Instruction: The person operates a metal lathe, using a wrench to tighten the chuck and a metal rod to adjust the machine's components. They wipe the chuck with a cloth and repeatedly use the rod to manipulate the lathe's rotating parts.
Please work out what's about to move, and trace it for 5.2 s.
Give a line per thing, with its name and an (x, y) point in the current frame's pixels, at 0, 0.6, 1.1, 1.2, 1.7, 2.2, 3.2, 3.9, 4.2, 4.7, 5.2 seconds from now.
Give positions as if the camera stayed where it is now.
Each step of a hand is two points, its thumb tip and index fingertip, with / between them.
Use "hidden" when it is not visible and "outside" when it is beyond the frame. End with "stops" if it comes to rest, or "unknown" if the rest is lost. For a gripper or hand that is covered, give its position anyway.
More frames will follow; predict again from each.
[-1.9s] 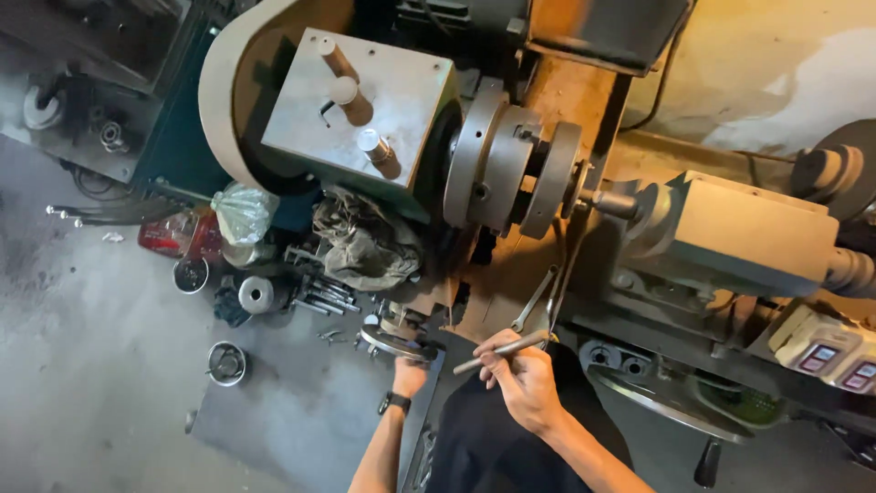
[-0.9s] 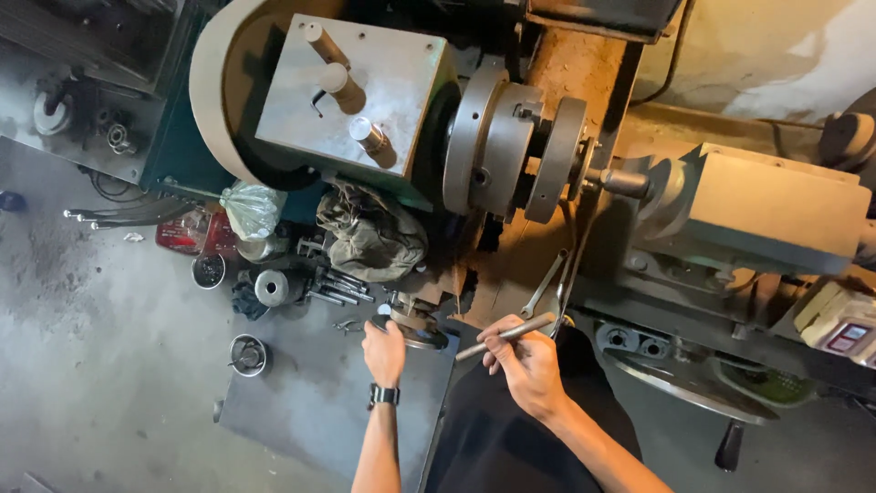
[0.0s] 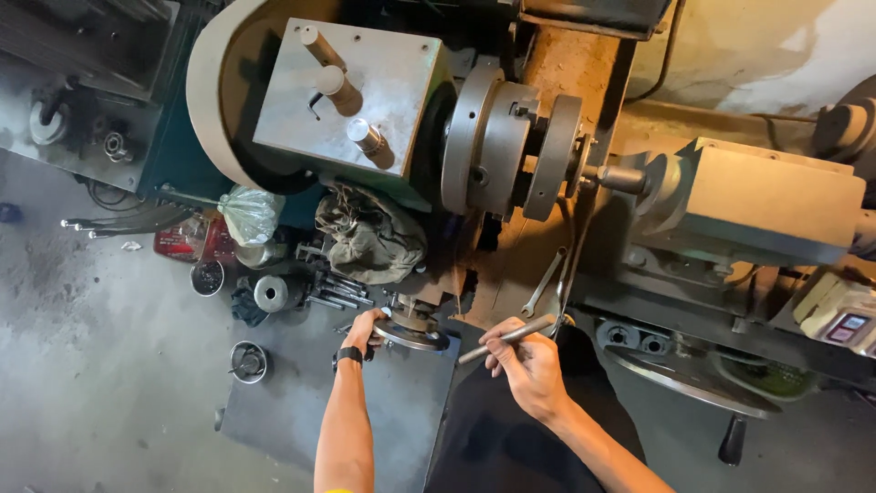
metal rod: (506, 338) (680, 249) (728, 127) (725, 128) (713, 127) (713, 131) (514, 355) (727, 155) (724, 152) (717, 154) (737, 166)
round lathe chuck: (504, 147) (504, 147) (491, 158) (496, 159) (501, 161) (495, 158) (492, 162) (488, 167) (487, 168) (496, 166) (486, 167)
metal handwheel with crank: (408, 333) (439, 384) (439, 384) (439, 384) (439, 384) (439, 384) (403, 345) (434, 382) stops
left hand: (382, 313)/(381, 325) (373, 304)/(371, 290) (488, 85)/(455, 93) (482, 105)/(454, 99) (451, 197)/(431, 173) (465, 181)/(437, 153) (389, 331)/(364, 334) (496, 104)/(466, 91) (479, 107)/(452, 105) (469, 170)/(443, 140) (446, 248)/(427, 224)
right hand: (490, 342)/(483, 346) (687, 242)/(665, 239) (709, 117)/(701, 122) (705, 117)/(696, 124) (692, 116)/(685, 124) (694, 118)/(686, 128) (494, 357)/(488, 350) (720, 143)/(704, 145) (708, 140)/(694, 146) (704, 142)/(688, 149) (727, 155)/(711, 157)

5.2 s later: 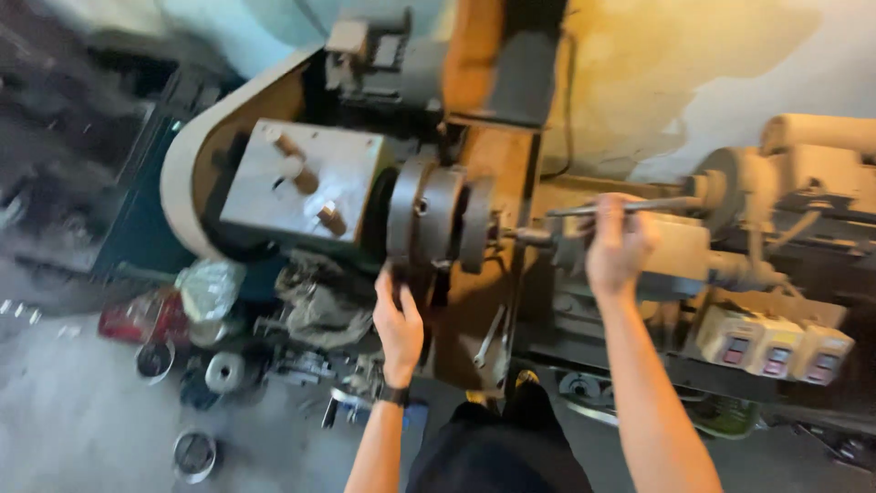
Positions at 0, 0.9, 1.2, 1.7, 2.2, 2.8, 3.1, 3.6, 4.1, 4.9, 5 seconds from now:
metal rod: (623, 207) (493, 359) (557, 312) (616, 194) (611, 196) (612, 197) (614, 196) (619, 199) (560, 312) (458, 379) (459, 377)
metal handwheel with crank: (364, 401) (372, 387) (368, 385) (391, 416) (391, 416) (391, 416) (391, 416) (391, 416) (377, 380) (373, 396) (374, 395)
left hand: (407, 286)/(389, 265) (361, 378)/(348, 389) (362, 369)/(338, 386) (431, 159)/(412, 168) (415, 282)/(391, 260) (420, 218)/(398, 200) (417, 290)/(394, 276) (425, 203)/(402, 184) (370, 362)/(358, 355) (362, 381)/(340, 389) (362, 380)/(342, 389)
right hand: (614, 199)/(605, 201) (482, 357)/(471, 357) (544, 304)/(533, 302) (604, 185)/(598, 189) (597, 185)/(591, 191) (598, 187)/(592, 194) (599, 188)/(594, 194) (603, 189)/(598, 196) (548, 301)/(538, 299) (439, 380)/(436, 378) (442, 378)/(438, 377)

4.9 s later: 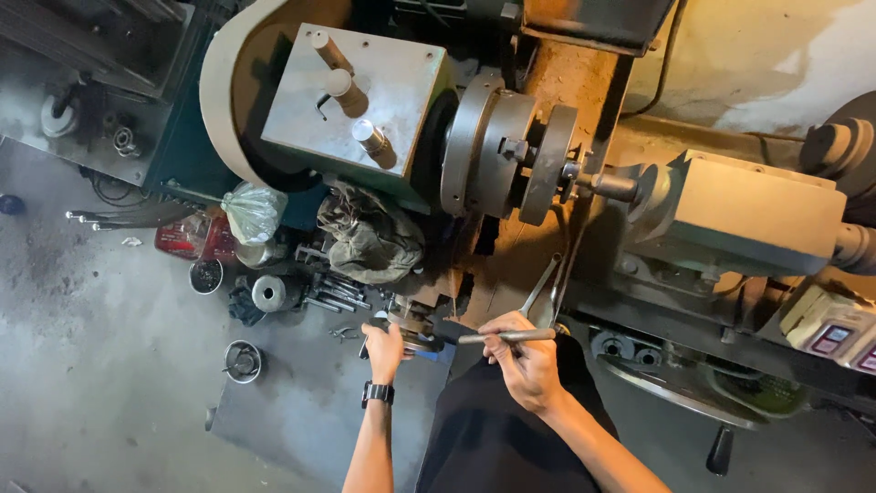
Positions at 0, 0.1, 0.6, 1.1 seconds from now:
metal rod: (508, 337) (509, 335) (741, 166) (734, 159)
round lathe chuck: (502, 153) (502, 153) (521, 173) (530, 157)
metal handwheel with crank: (407, 337) (407, 336) (443, 375) (443, 375)
left hand: (395, 321)/(372, 325) (395, 319)/(374, 326) (480, 191)/(463, 155) (483, 144)/(462, 118)
right hand: (487, 336)/(482, 333) (490, 334)/(485, 332) (731, 152)/(716, 155) (723, 144)/(710, 149)

